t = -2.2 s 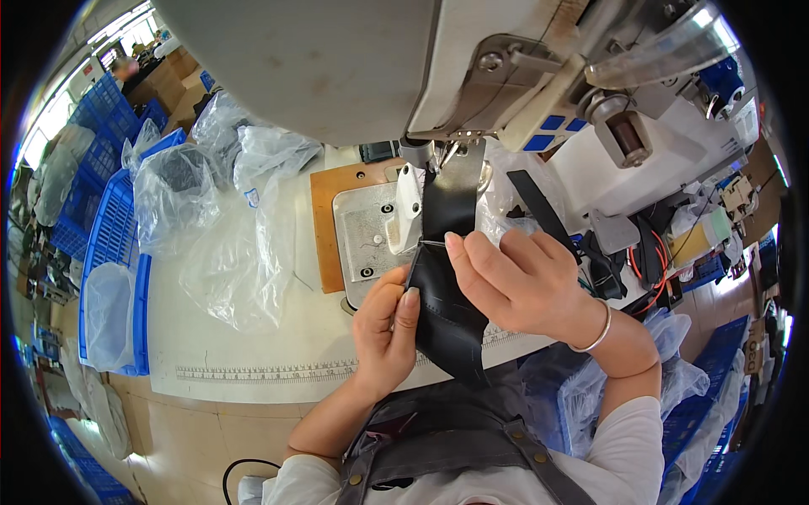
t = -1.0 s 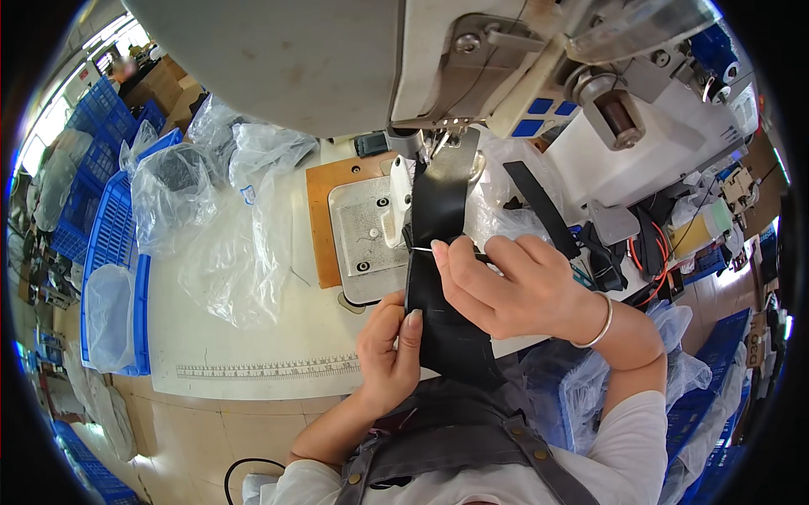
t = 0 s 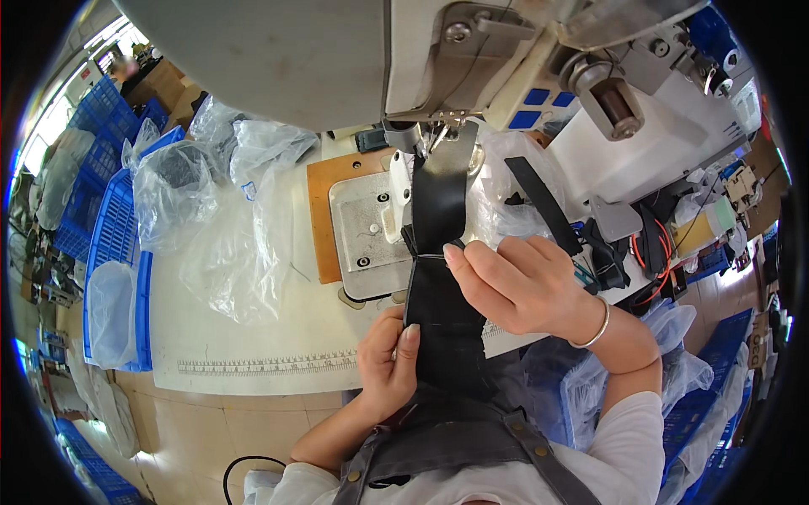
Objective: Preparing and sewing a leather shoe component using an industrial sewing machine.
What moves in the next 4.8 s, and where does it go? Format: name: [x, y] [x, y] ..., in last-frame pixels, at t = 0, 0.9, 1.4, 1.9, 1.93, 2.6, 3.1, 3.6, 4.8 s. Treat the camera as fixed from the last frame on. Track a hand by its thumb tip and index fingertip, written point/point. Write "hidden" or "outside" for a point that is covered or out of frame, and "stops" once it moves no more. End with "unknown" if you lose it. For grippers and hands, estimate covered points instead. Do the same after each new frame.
black leather shoe panel: [447, 335] [448, 332] [429, 296] [425, 266] [429, 267] [441, 286] [445, 282] [445, 292] [444, 308]
metal thread snips: [445, 255] [480, 253] [484, 243] [479, 179] [479, 179] [443, 198] [436, 196] [450, 209] [439, 227]
wide black leather strip: [441, 187] [440, 185] [443, 185] [441, 167] stops
left hand: [415, 325]/[412, 337] [413, 329]/[407, 341] [421, 241]/[418, 255] [411, 196]/[414, 222] [412, 198]/[416, 224] [411, 215]/[419, 236] [416, 218]/[421, 236] [410, 243]/[417, 237] [403, 273]/[404, 284]
right hand: [473, 263]/[463, 252] [466, 257]/[473, 188] [469, 238]/[451, 183] [462, 195]/[472, 174] [462, 196]/[472, 174] [483, 208]/[463, 184] [473, 205]/[470, 201] [479, 218]/[467, 191] [479, 233]/[459, 216]

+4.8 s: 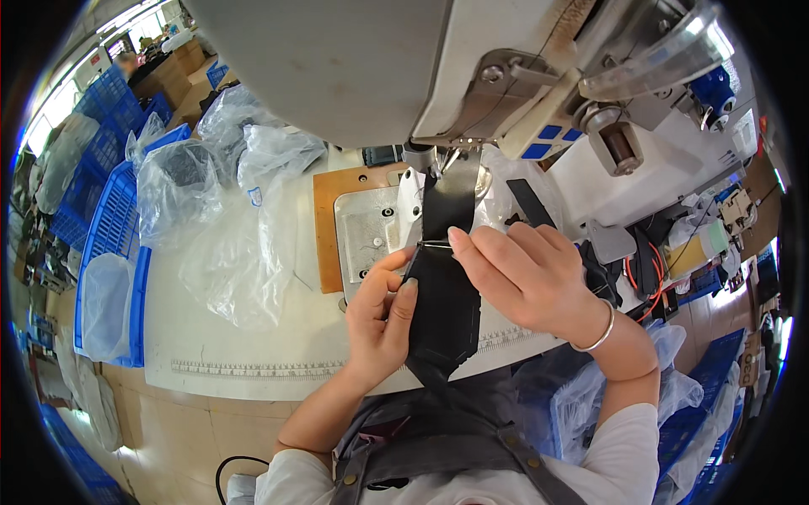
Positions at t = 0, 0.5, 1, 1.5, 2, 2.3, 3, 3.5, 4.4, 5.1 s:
black leather shoe panel: [445, 322] [450, 325] [440, 329] [438, 329] [438, 332] [439, 333] [427, 390] [473, 419] [443, 380] [461, 383]
metal thread snips: [446, 244] [436, 242] [443, 254] [439, 258] [442, 259] [435, 256] [496, 318] [541, 384] [506, 389] [519, 334]
left hand: [408, 287]/[408, 296] [411, 292]/[411, 304] [404, 304]/[402, 318] [403, 311]/[406, 319] [402, 311]/[406, 317] [403, 311]/[405, 318] [407, 378]/[406, 377] [445, 393]/[454, 385] [438, 369]/[457, 337] [436, 358]/[447, 342]
right hand: [483, 251]/[467, 235] [470, 254]/[453, 239] [478, 263]/[466, 247] [469, 265]/[459, 253] [472, 264]/[467, 255] [467, 263]/[458, 259] [471, 326]/[473, 282] [499, 390]/[496, 379] [464, 384]/[464, 361] [490, 367]/[482, 369]

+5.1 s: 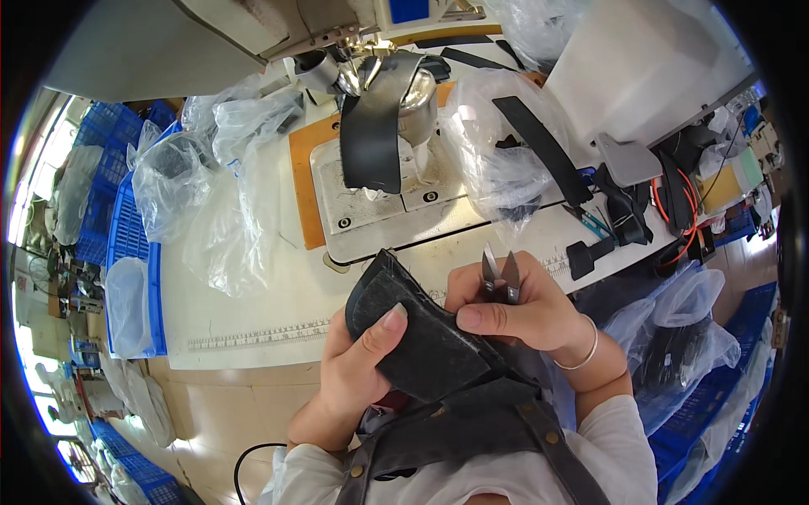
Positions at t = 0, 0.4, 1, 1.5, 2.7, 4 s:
black leather shoe panel: [427, 343] [423, 352] [428, 340] [432, 342] [451, 342] [453, 338]
metal thread snips: [501, 278] [471, 320] [467, 311] [490, 293] [483, 296] [496, 268]
left hand: [391, 312]/[411, 292] [421, 323]/[413, 310] [423, 318]/[418, 309] [422, 318]/[422, 306] [449, 320]/[448, 299] [436, 308]/[428, 300]
right hand: [461, 323]/[456, 324] [466, 322]/[453, 304] [461, 328]/[460, 306] [465, 316]/[457, 302] [473, 318]/[471, 295] [469, 288]/[458, 283]

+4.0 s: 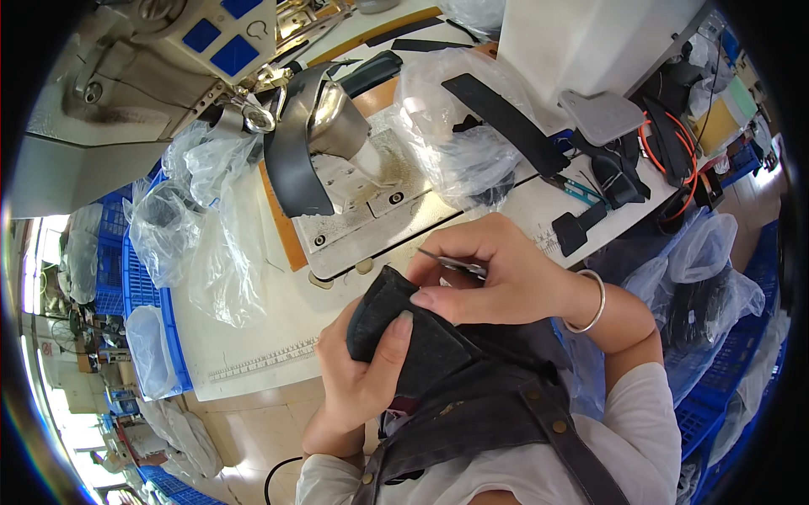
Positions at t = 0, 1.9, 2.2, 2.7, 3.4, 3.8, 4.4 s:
black leather shoe panel: [423, 343] [427, 347] [426, 343] [439, 327] [455, 324] [439, 313] [388, 304]
metal thread snips: [458, 265] [441, 297] [433, 298] [472, 265] [515, 257] [514, 236] [544, 224]
left hand: [402, 316]/[398, 307] [413, 319]/[404, 305] [413, 306]/[403, 290] [409, 284]/[402, 285] [412, 272]/[406, 276] [396, 267]/[409, 268] [313, 286]/[331, 274]
right hand: [429, 292]/[421, 287] [434, 310]/[430, 286] [426, 314]/[433, 281] [439, 284]/[444, 273] [471, 282]/[470, 286] [488, 249]/[477, 259] [515, 235]/[508, 228]

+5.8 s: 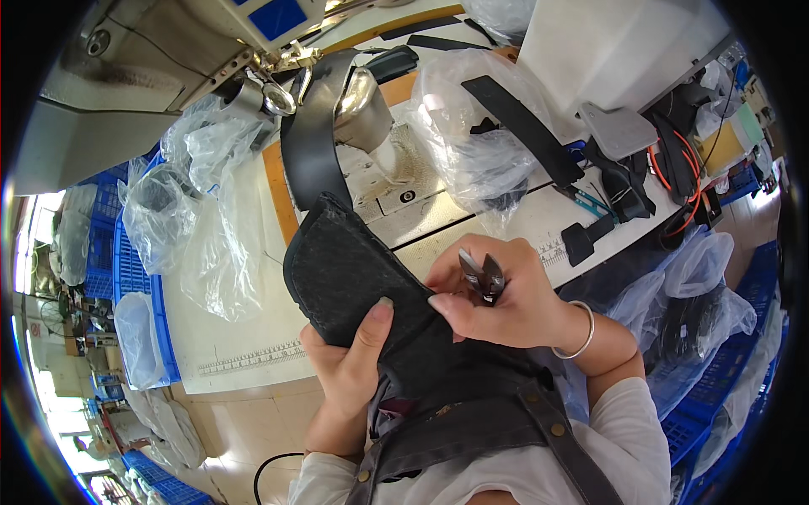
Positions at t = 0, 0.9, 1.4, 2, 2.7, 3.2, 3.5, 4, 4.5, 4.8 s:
black leather shoe panel: [379, 303] [418, 360] [431, 372] [434, 372] [421, 324] [418, 322] [417, 322] [413, 316] [338, 307] [350, 310]
metal thread snips: [483, 278] [524, 267] [512, 337] [513, 275] [471, 300] [513, 262] [512, 260] [490, 307] [496, 291] [505, 278]
left hand: [383, 309]/[370, 284] [426, 361]/[432, 349] [432, 362]/[444, 354] [423, 360]/[428, 337] [435, 343]/[445, 332] [427, 337]/[440, 328] [435, 348]/[449, 345] [434, 342]/[445, 339] [351, 317]/[329, 280] [413, 405]/[401, 302]
right hand: [449, 298]/[444, 296] [471, 268]/[450, 255] [457, 312]/[440, 305] [473, 298]/[461, 289] [469, 311]/[472, 296] [490, 271]/[497, 259] [478, 277]/[475, 278] [470, 276]/[471, 279] [458, 322]/[454, 297] [457, 308]/[451, 302]

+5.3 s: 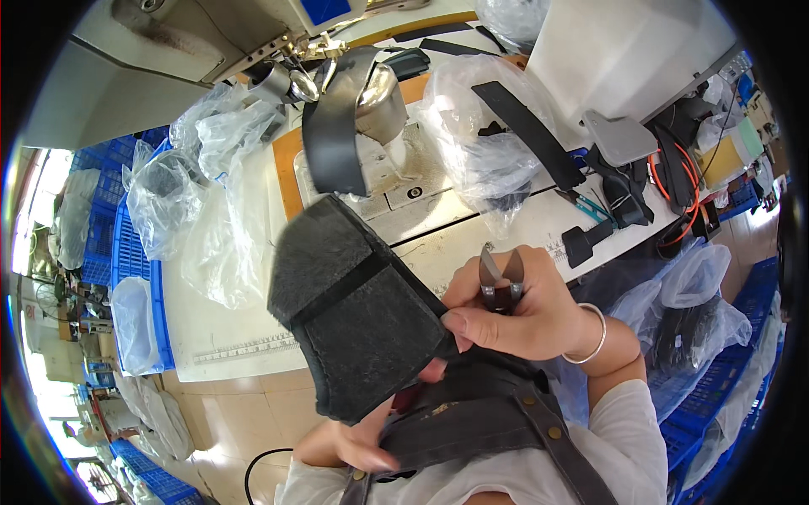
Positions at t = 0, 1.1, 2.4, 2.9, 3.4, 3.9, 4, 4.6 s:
black leather shoe panel: [356, 306] [349, 292] [365, 309] [357, 309] [352, 317] [341, 320] [341, 317] [332, 321]
metal thread snips: [502, 280] [439, 303] [426, 348] [428, 343] [440, 330] [454, 317] [450, 321] [453, 313]
left hand: [378, 380]/[398, 326] [399, 307]/[407, 306] [412, 351]/[413, 329] [412, 345]/[414, 327] [409, 338]/[412, 331] [409, 334]/[403, 321] [415, 332]/[406, 312] [407, 329]/[404, 319]
right hand: [450, 330]/[455, 327] [430, 321]/[437, 315] [424, 355]/[438, 335] [426, 352]/[437, 329] [431, 339]/[426, 327] [434, 339]/[425, 326] [432, 337]/[424, 325] [433, 323]/[422, 314]

